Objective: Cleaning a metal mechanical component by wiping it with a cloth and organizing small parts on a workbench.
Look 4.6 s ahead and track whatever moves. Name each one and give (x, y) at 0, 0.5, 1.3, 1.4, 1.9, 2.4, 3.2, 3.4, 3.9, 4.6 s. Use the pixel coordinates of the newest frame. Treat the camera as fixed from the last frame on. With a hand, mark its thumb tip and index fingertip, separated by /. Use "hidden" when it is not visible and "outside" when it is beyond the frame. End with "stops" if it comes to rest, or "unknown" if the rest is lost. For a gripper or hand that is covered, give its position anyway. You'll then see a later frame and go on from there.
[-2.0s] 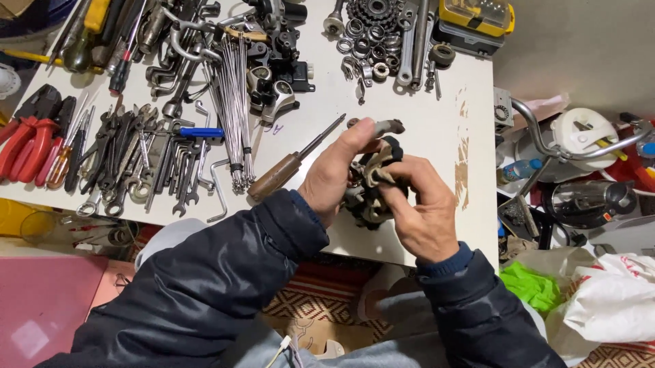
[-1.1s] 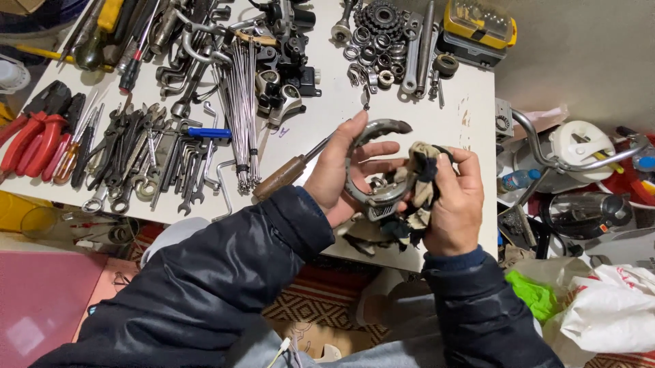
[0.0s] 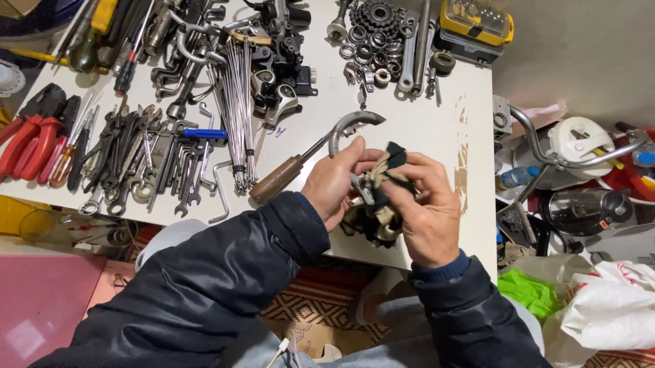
curved silver metal component: (350, 153) (349, 149) (364, 156) (355, 147) (358, 141) (361, 140) (368, 155) (369, 157) (369, 166) (387, 196)
black and beige cloth: (383, 196) (382, 184) (402, 184) (413, 174) (387, 199) (391, 205) (406, 171) (410, 178) (414, 184) (421, 193)
left hand: (354, 137)/(375, 154) (359, 135)/(378, 145) (359, 129)/(381, 140) (350, 125)/(370, 132) (368, 134)/(380, 125) (368, 133)/(385, 121) (368, 130)/(392, 135) (382, 137)/(399, 142) (364, 152)/(364, 138) (387, 179)/(396, 163)
right hand: (381, 182)/(390, 169) (375, 184)/(382, 170) (428, 150)/(435, 144) (444, 149)/(450, 145) (396, 164)/(405, 162) (413, 160)/(420, 158) (407, 163)/(415, 158) (408, 163)/(413, 160) (436, 150)/(443, 146) (447, 139)/(438, 141)

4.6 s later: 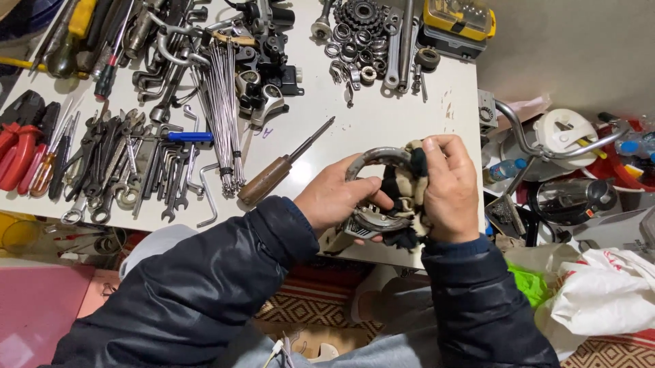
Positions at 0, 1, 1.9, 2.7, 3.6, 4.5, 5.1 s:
curved silver metal component: (375, 196) (360, 200) (358, 208) (382, 147) (366, 208) (364, 195) (368, 202)
black and beige cloth: (407, 192) (406, 148) (394, 198) (407, 192) (389, 197) (380, 190) (377, 182)
left hand: (375, 179)/(383, 163) (367, 189)/(379, 181) (367, 196)/(374, 187) (370, 150)/(369, 133) (368, 149)/(368, 175) (364, 144)/(364, 170) (368, 148)/(362, 175)
right hand: (431, 138)/(423, 140) (402, 165)/(386, 137) (395, 169)/(390, 166) (442, 154)/(436, 155) (384, 181)/(387, 151) (381, 176)/(390, 170) (385, 172)/(375, 169)

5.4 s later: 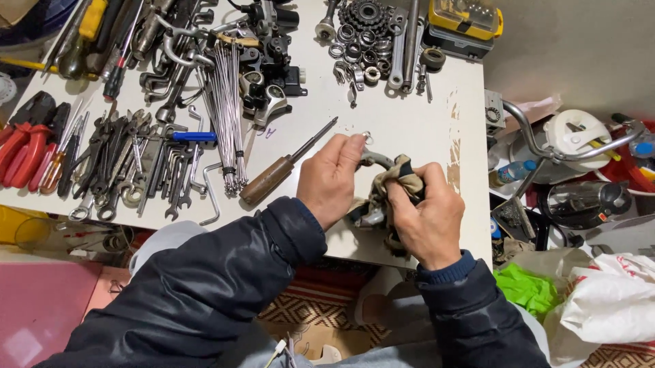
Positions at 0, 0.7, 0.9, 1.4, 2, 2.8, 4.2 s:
curved silver metal component: (372, 186) (373, 181) (376, 178) (376, 176) (384, 211) (383, 209) (381, 189)
black and beige cloth: (397, 194) (390, 192) (399, 192) (428, 186) (407, 179) (407, 185) (411, 185)
left hand: (362, 136)/(360, 164) (374, 145)/(364, 148) (365, 143)/(363, 144) (351, 131)/(359, 148) (384, 163)/(378, 192) (380, 167)/(374, 194) (367, 150)/(366, 179)
right hand: (391, 183)/(405, 182) (389, 179)/(399, 172) (397, 178)/(407, 173) (456, 149)/(461, 144) (408, 165)/(412, 151) (400, 176)/(408, 163) (408, 176)/(417, 162)

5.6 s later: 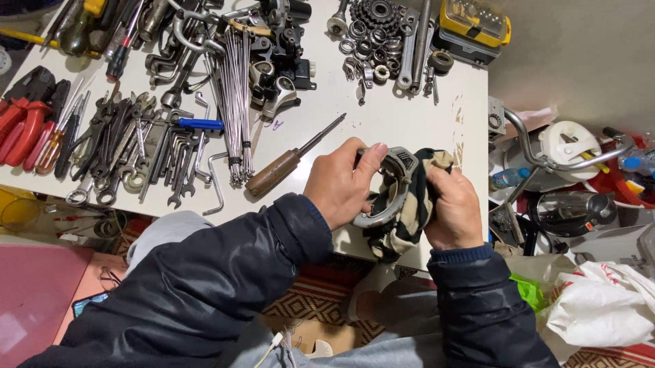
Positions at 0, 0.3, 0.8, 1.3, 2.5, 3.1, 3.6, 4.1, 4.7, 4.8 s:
curved silver metal component: (388, 185) (386, 183) (388, 182) (380, 199) (388, 173) (391, 164) (388, 169) (389, 176) stops
black and beige cloth: (411, 206) (422, 187) (431, 183) (423, 192) (420, 198) (407, 201) (426, 190) (420, 205) stops
left hand: (380, 146)/(372, 172) (375, 140)/(372, 174) (374, 142)/(379, 171) (392, 157)/(391, 190) (377, 131)/(392, 159) (367, 126)/(387, 130) (372, 127)/(389, 134) (375, 139)/(388, 148) (381, 143)/(391, 153) (385, 147)/(392, 157)
right hand: (427, 169)/(419, 163) (430, 175)/(430, 163) (447, 170)/(439, 159) (424, 177)/(435, 155) (425, 184)/(438, 162) (415, 183)/(429, 165) (424, 189)/(427, 177) (415, 192)/(418, 178) (420, 192)/(417, 179) (423, 179)/(420, 166)

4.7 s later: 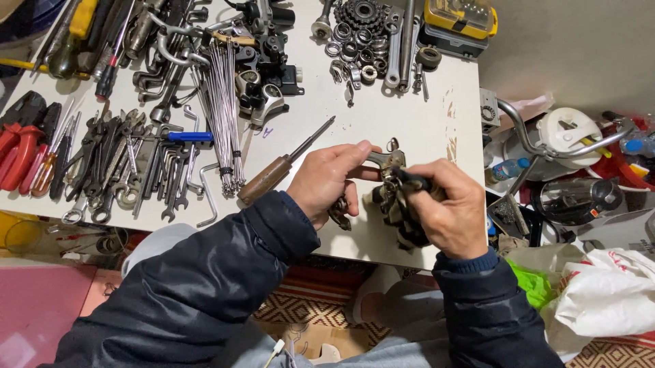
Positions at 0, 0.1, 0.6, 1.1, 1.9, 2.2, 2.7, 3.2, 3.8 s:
curved silver metal component: (377, 176) (377, 178) (377, 173) (374, 191) (366, 186) (370, 173) (370, 180) (370, 176) (381, 176)
black and beige cloth: (407, 206) (408, 203) (414, 193) (397, 192) (412, 151) (405, 178) (398, 190) (393, 199) (404, 196)
left hand: (363, 143)/(375, 151) (366, 146)/(377, 155) (359, 139)/(373, 152) (371, 153)/(382, 179) (366, 151)/(379, 172) (351, 139)/(372, 153) (358, 144)/(377, 157) (351, 139)/(373, 153) (358, 145)/(381, 151)
right hand: (407, 188)/(402, 175) (408, 175)/(403, 162) (415, 172)/(417, 154) (398, 179)/(399, 166) (379, 186)/(366, 181) (422, 164)/(435, 145) (404, 171)/(419, 161) (405, 171)/(416, 165) (417, 163)/(429, 157)

